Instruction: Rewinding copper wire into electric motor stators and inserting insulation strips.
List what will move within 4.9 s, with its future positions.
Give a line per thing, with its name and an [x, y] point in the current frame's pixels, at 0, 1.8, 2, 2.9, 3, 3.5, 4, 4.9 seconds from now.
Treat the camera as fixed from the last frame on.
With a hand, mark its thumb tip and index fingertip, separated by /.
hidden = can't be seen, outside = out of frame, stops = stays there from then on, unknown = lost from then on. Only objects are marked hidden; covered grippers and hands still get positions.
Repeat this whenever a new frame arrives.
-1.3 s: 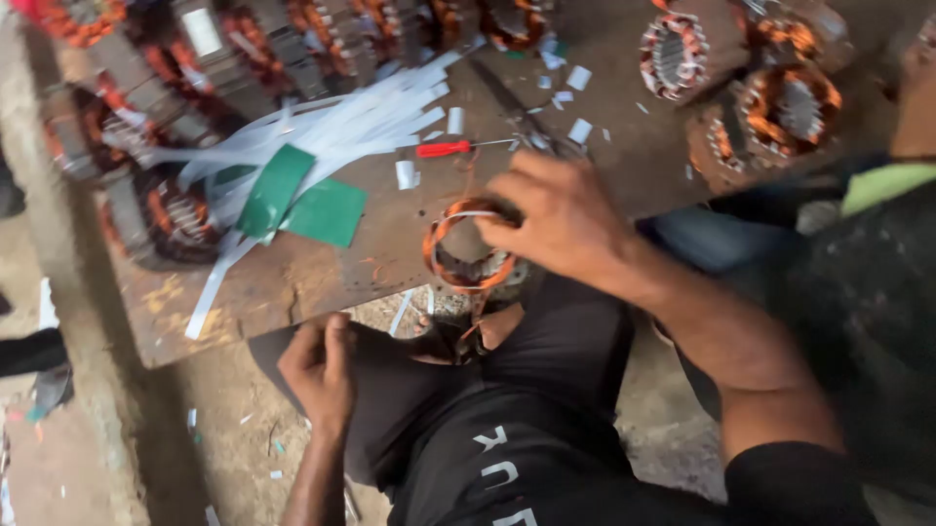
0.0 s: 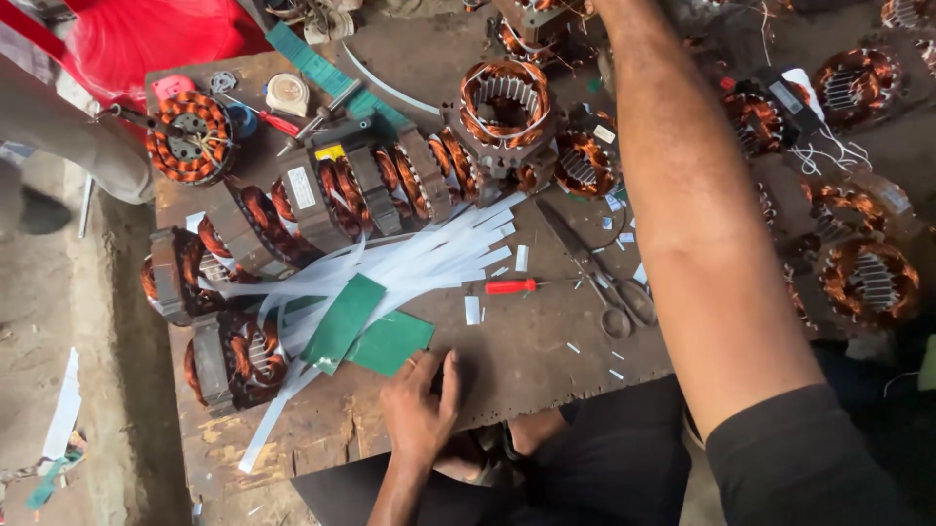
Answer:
copper-wound stator with white slot insulation and loose leads: [786, 289] [786, 289] [760, 288] [685, 284] [661, 313] [548, 382] stops
left hand: [453, 355]/[442, 372] [467, 374]/[462, 373] [468, 372]/[461, 369] [468, 366]/[457, 370] [464, 365]/[454, 369] [543, 446]/[545, 399] [529, 439]/[532, 409] [529, 431]/[536, 409]

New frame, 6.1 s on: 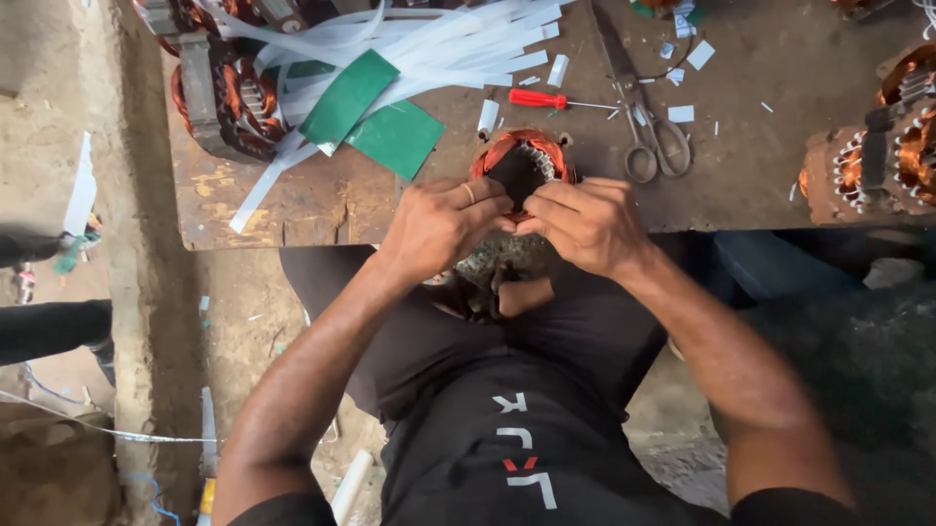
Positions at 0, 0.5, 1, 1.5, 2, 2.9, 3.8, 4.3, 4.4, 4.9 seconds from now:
left hand: [497, 223]/[500, 201] [503, 243]/[493, 202] [502, 252]/[499, 206] [498, 242]/[494, 209] [501, 237]/[492, 213] [490, 234]/[486, 201] [504, 171]/[477, 136] [500, 145]/[478, 140] [502, 145]/[479, 138] [474, 168]/[479, 153]
right hand: [518, 228]/[530, 205] [546, 229]/[526, 202] [520, 247]/[531, 209] [515, 237]/[521, 209] [519, 245]/[517, 209] [506, 232]/[516, 204] [534, 164]/[553, 151] [527, 157]/[540, 155] [527, 157]/[540, 154] [531, 166]/[509, 149]

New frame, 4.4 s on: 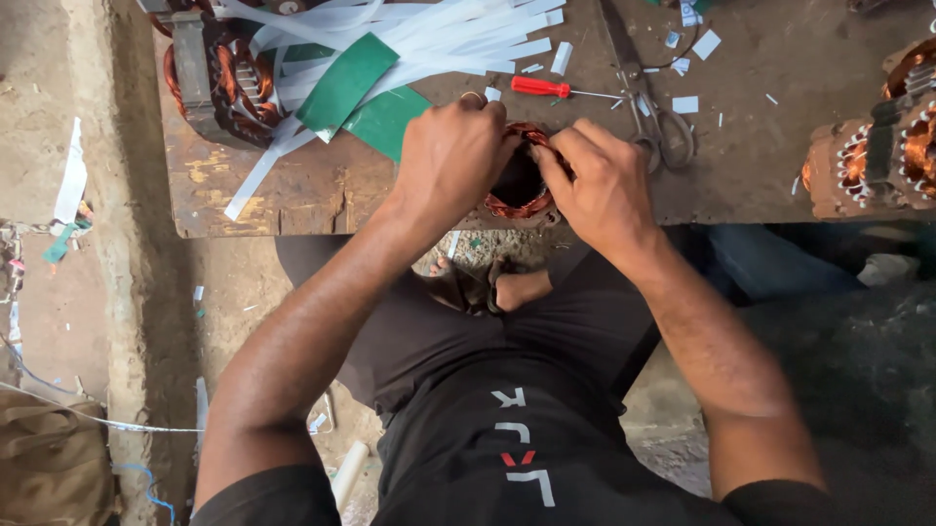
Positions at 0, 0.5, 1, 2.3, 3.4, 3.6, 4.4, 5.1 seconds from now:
left hand: [512, 136]/[489, 128] [483, 158]/[488, 143] [488, 154]/[487, 143] [500, 212]/[491, 184] [513, 250]/[535, 227] [514, 259]/[530, 236] [513, 299]/[519, 290] [546, 218]/[530, 197]
right hand: [539, 149]/[552, 147] [542, 159]/[520, 141] [544, 165]/[518, 149] [555, 200]/[575, 166] [555, 246]/[565, 239] [558, 246]/[586, 208] [561, 241]/[568, 210] [624, 182]/[618, 185]

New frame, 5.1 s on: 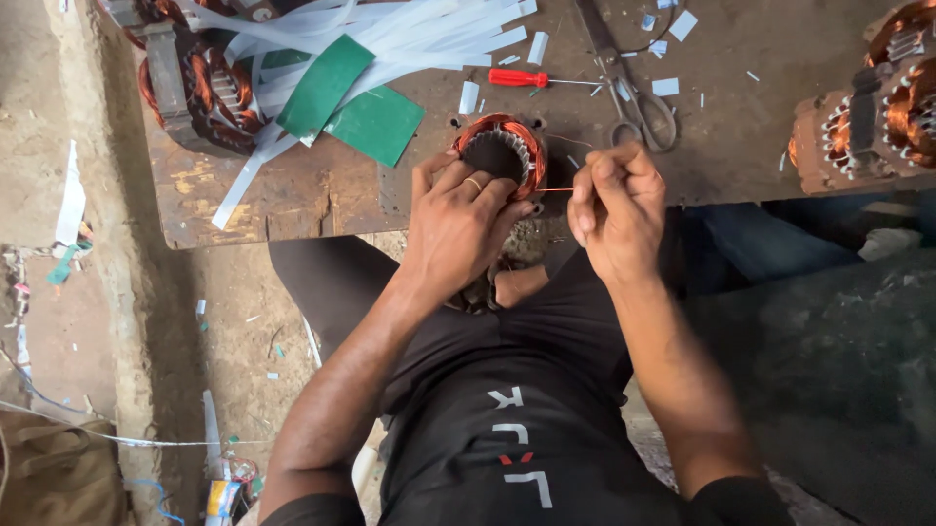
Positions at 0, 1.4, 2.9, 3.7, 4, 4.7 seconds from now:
left hand: [528, 206]/[511, 185] [533, 215]/[546, 200] [402, 283]/[393, 253] [479, 214]/[465, 199] [484, 214]/[471, 205] [436, 214]/[416, 206]
right hand: [605, 163]/[599, 166] [551, 202]/[547, 195] [528, 206]/[532, 199] [521, 207]/[523, 198] [506, 229]/[525, 212] [534, 301]/[523, 294]

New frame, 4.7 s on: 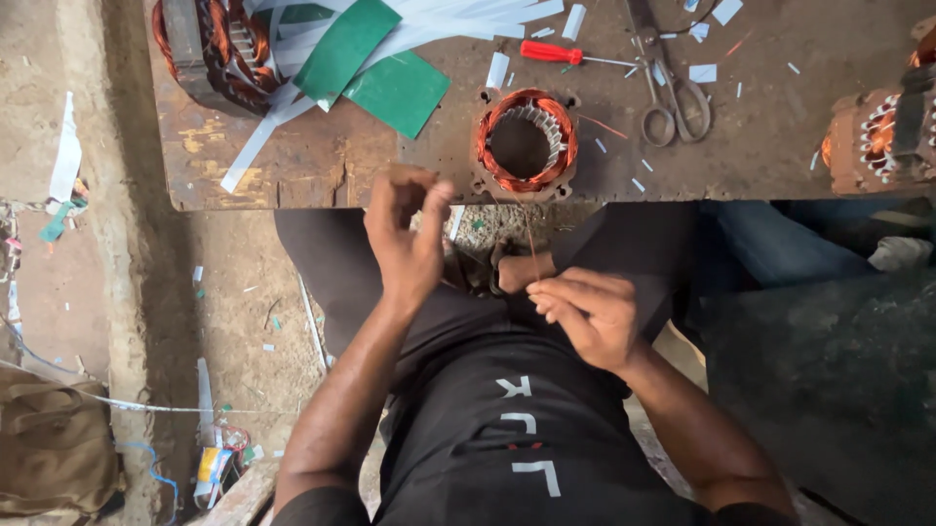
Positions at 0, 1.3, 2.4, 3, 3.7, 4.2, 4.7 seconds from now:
left hand: [456, 193]/[436, 184] [558, 339]/[572, 305] [560, 195]/[579, 113] [487, 115]/[471, 32] [558, 23]/[558, 14] [548, 205]/[589, 102] [530, 199]/[538, 120]
right hand: [550, 290]/[540, 281] [619, 248]/[610, 248] [556, 86]/[544, 56] [699, 116]/[705, 102] [608, 144]/[587, 125] [614, 130]/[600, 132] [596, 254]/[599, 251]

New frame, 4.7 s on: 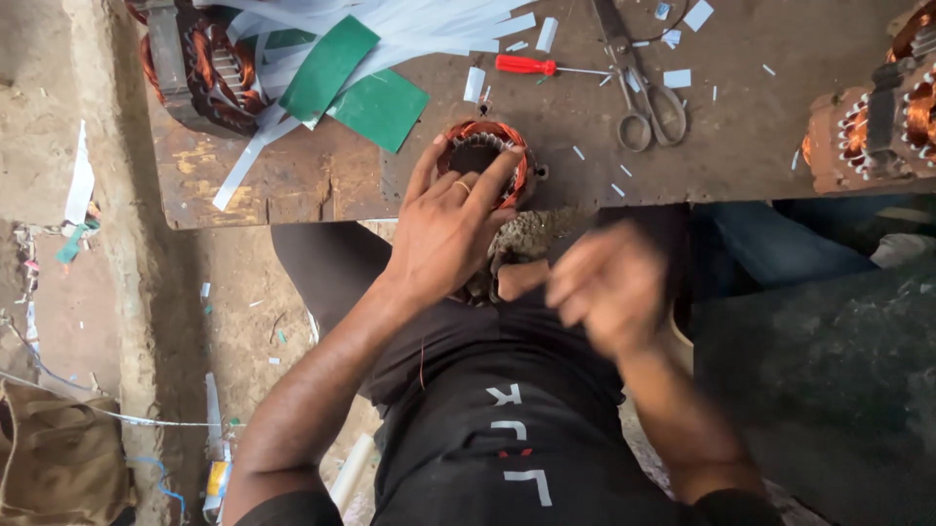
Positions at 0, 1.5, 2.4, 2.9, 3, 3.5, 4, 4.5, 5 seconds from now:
copper-wound stator with white slot insulation and loose leads: [484, 167] [485, 173] [456, 157] [456, 167] [459, 163] [455, 167] [453, 166] [453, 172] [461, 165]
left hand: [511, 214]/[512, 139] [527, 121]/[489, 46] [509, 230]/[522, 188] [502, 214]/[484, 180] [495, 207]/[481, 187] [494, 203]/[487, 158] [527, 267]/[531, 211] [525, 195]/[466, 105] [511, 215]/[517, 138]
right hand: [577, 268]/[579, 265] [614, 127]/[613, 136] [662, 237]/[666, 235] [544, 177]/[527, 184] [549, 177]/[534, 188] [623, 195]/[603, 196] [613, 230]/[593, 238] [536, 152]/[531, 149] [575, 119]/[570, 120]

